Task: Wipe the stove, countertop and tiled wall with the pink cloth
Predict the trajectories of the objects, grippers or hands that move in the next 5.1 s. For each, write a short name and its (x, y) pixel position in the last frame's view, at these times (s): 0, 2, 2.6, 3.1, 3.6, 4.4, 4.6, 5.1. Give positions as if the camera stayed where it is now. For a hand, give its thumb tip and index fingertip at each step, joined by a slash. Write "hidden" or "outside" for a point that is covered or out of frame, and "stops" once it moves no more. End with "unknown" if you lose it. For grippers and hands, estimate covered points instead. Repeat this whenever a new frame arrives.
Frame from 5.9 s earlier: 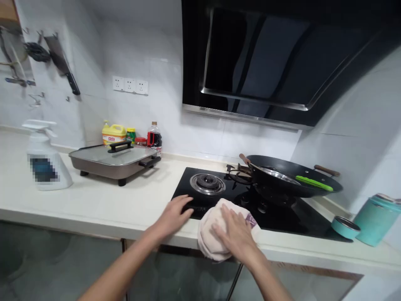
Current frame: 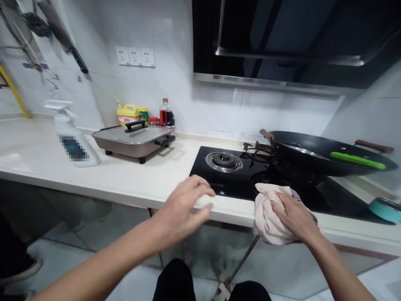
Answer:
pink cloth with purple trim: (279, 214) (252, 170) (207, 181) (201, 182) (187, 192) (307, 203) (301, 202) (297, 228)
left hand: (208, 206)/(215, 200) (174, 182)/(172, 186) (172, 181)/(171, 185) (171, 178)/(171, 181) (163, 172)/(163, 177) (166, 173)/(166, 178) stops
right hand: (271, 202)/(271, 197) (238, 170)/(243, 174) (183, 192)/(189, 191) (190, 185)/(201, 171) (190, 200)/(190, 191) (317, 208)/(317, 206) (310, 210)/(310, 208) (321, 237)/(319, 222)

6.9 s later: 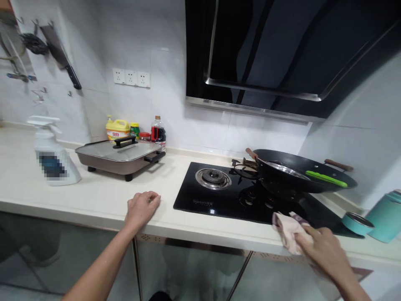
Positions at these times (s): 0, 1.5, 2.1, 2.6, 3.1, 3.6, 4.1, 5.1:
pink cloth with purple trim: hidden (198, 228) (154, 228) (96, 223) (205, 235) (143, 230) (108, 205) (171, 177)
left hand: (158, 197)/(159, 201) (223, 242)/(212, 217) (152, 246)/(156, 219) (101, 236)/(104, 209) (209, 263)/(209, 231) (135, 241)/(143, 215) (103, 198)/(102, 186) (185, 178)/(175, 172)

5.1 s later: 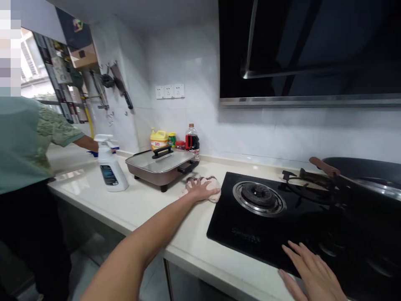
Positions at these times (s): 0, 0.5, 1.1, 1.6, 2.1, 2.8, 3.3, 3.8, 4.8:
pink cloth with purple trim: (206, 188) (210, 192) (186, 239) (233, 234) (322, 275) (254, 279) (155, 233) (247, 286) (269, 283)
left hand: (220, 191)/(209, 182) (218, 196)/(214, 189) (194, 246)/(196, 228) (255, 239)/(250, 219) outside/(340, 258) outside/(273, 278) (165, 235)/(163, 220) outside/(264, 276) (220, 222)/(219, 215)

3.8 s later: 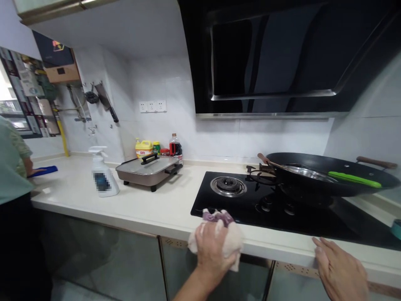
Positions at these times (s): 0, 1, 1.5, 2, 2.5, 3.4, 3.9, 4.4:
pink cloth with purple trim: (218, 237) (232, 233) (297, 242) (359, 260) (263, 244) (323, 226) (291, 205) (262, 191)
left hand: (235, 249)/(227, 228) (200, 204)/(200, 200) (204, 208)/(200, 202) stops
right hand: (318, 251)/(314, 240) (224, 248)/(225, 225) (295, 246)/(296, 235) (348, 241)/(356, 244) (265, 228)/(263, 228) (319, 212)/(318, 214) (279, 196)/(279, 199) (250, 188)/(254, 190)

